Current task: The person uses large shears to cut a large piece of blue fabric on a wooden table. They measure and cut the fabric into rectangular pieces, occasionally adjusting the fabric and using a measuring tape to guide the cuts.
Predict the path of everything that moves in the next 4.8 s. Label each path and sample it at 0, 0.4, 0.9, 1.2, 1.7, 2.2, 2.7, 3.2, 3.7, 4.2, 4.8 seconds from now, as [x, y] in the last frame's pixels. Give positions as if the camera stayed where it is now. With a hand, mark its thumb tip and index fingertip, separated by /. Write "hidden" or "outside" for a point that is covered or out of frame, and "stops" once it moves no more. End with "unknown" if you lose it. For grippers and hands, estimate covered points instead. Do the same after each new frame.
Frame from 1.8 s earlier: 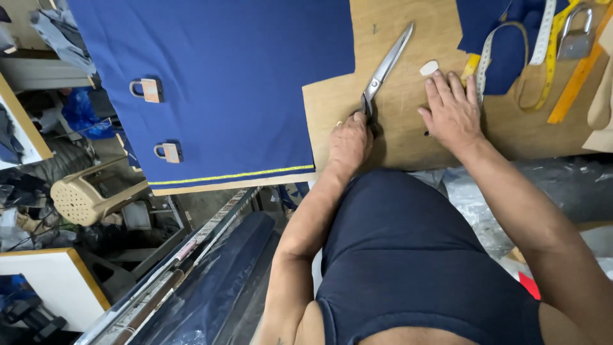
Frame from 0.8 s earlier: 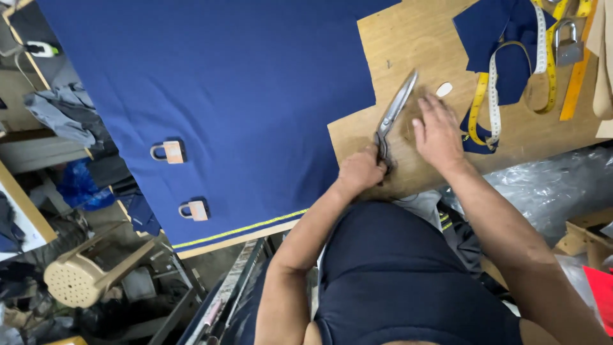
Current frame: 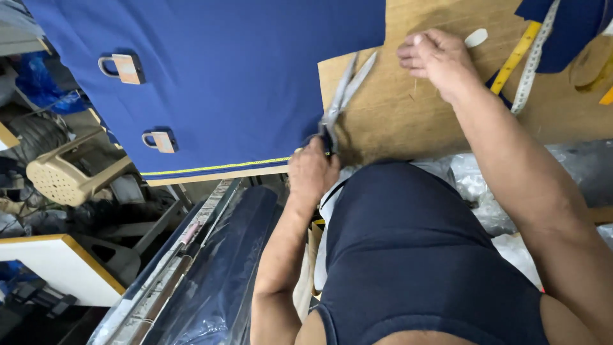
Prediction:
large metal tailor's shears: [333, 113] [363, 104] [364, 104] [353, 119] [285, 118] [243, 109] [251, 123] [318, 143] [317, 143] [336, 149] [345, 144]
large blue fabric sheet: [206, 81] [206, 81] [215, 84] [214, 97] [201, 73] outside [208, 79] [216, 103] [215, 105] [236, 139] [234, 143]
left hand: [335, 156]/[322, 150] [369, 146]/[379, 138] [370, 151]/[380, 141] [362, 164]/[360, 170] [301, 156]/[291, 149] [263, 147]/[240, 137] [272, 155]/[250, 141] [324, 180]/[317, 181] [319, 181]/[312, 181] [347, 184]/[340, 185] [359, 183]/[354, 185]
right hand: [416, 35]/[406, 41] [390, 31]/[386, 37] [396, 17]/[389, 26] [382, 13]/[382, 18] [381, 12]/[387, 20] [373, 19]/[375, 20] [373, 34]/[377, 41] [378, 45]/[382, 53] [380, 46]/[384, 51] [380, 46]/[379, 47] [382, 48]/[387, 50]

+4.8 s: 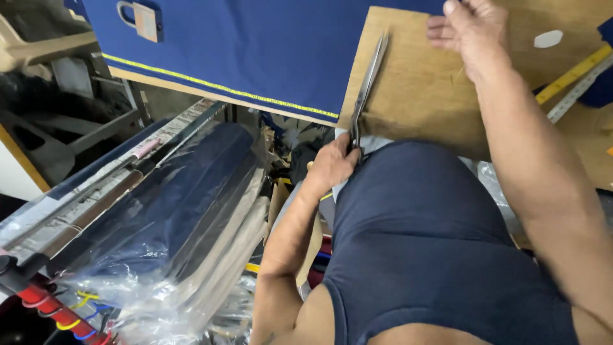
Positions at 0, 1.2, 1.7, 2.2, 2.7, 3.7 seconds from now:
large metal tailor's shears: [360, 103] [355, 89] [325, 51] outside [498, 47] [498, 47]
large blue fabric sheet: [235, 50] outside outside stops
padlock with orange label: [141, 20] [141, 20] [141, 20] [141, 20] [141, 20] outside
left hand: [357, 151]/[351, 152] [353, 133]/[350, 133] [326, 108]/[320, 88] [454, 56]/[444, 52] [232, 7]/outside [189, 20]/outside
right hand: [447, 6]/[450, 12] [438, 8]/[434, 18] outside outside unknown

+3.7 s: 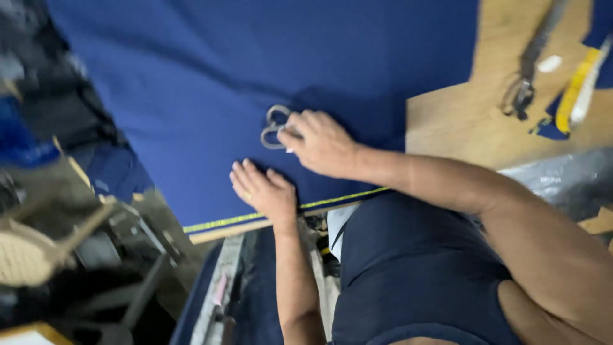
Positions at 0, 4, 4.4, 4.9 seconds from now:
large blue fabric sheet: [263, 86] outside [296, 28] outside
left hand: [269, 170]/[246, 160] [37, 73]/[37, 70] [30, 103]/[16, 87] [53, 81]/[43, 75]
right hand: [288, 140]/[277, 133] [530, 33]/[535, 10] [458, 100]/[456, 94] [445, 35]/[440, 25]

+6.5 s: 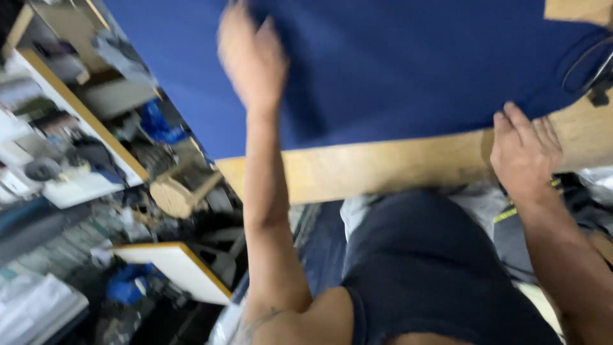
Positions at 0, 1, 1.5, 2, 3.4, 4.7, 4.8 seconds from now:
large metal tailor's shears: [598, 69] [598, 69] [598, 69] hidden outside [507, 158] [507, 156]
left hand: [267, 24]/[251, 7] [285, 141]/[250, 133] [282, 144]/[250, 136] [279, 146]/[249, 137] [505, 174]/[507, 156] [525, 208]/[523, 191] [520, 208]/[524, 191]

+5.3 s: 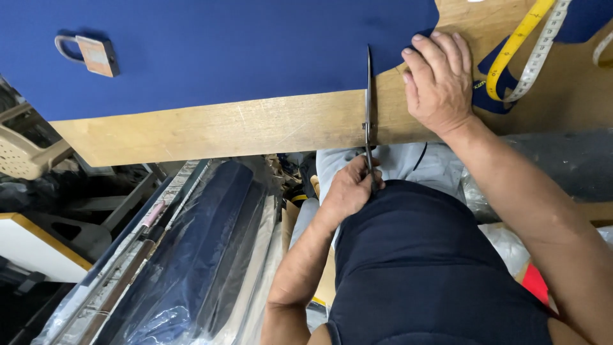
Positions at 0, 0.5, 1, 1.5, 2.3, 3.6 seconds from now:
large metal tailor's shears: [368, 125] [367, 91] [363, 43] [334, 148] [337, 134] [363, 123]
rounded blue fabric offcut: [402, 29] [402, 29] [402, 29] [430, 36] hidden [449, 18]
left hand: [369, 175]/[380, 167] [377, 150]/[379, 147] [373, 113]/[368, 119] [325, 206]/[320, 198] [335, 182]/[336, 170] [359, 172]/[368, 164]
right hand: [408, 70]/[407, 51] [405, 71]/[403, 49] [404, 71]/[401, 48] [434, 67]/[448, 41] [372, 89]/[366, 89] [411, 94]/[409, 89]

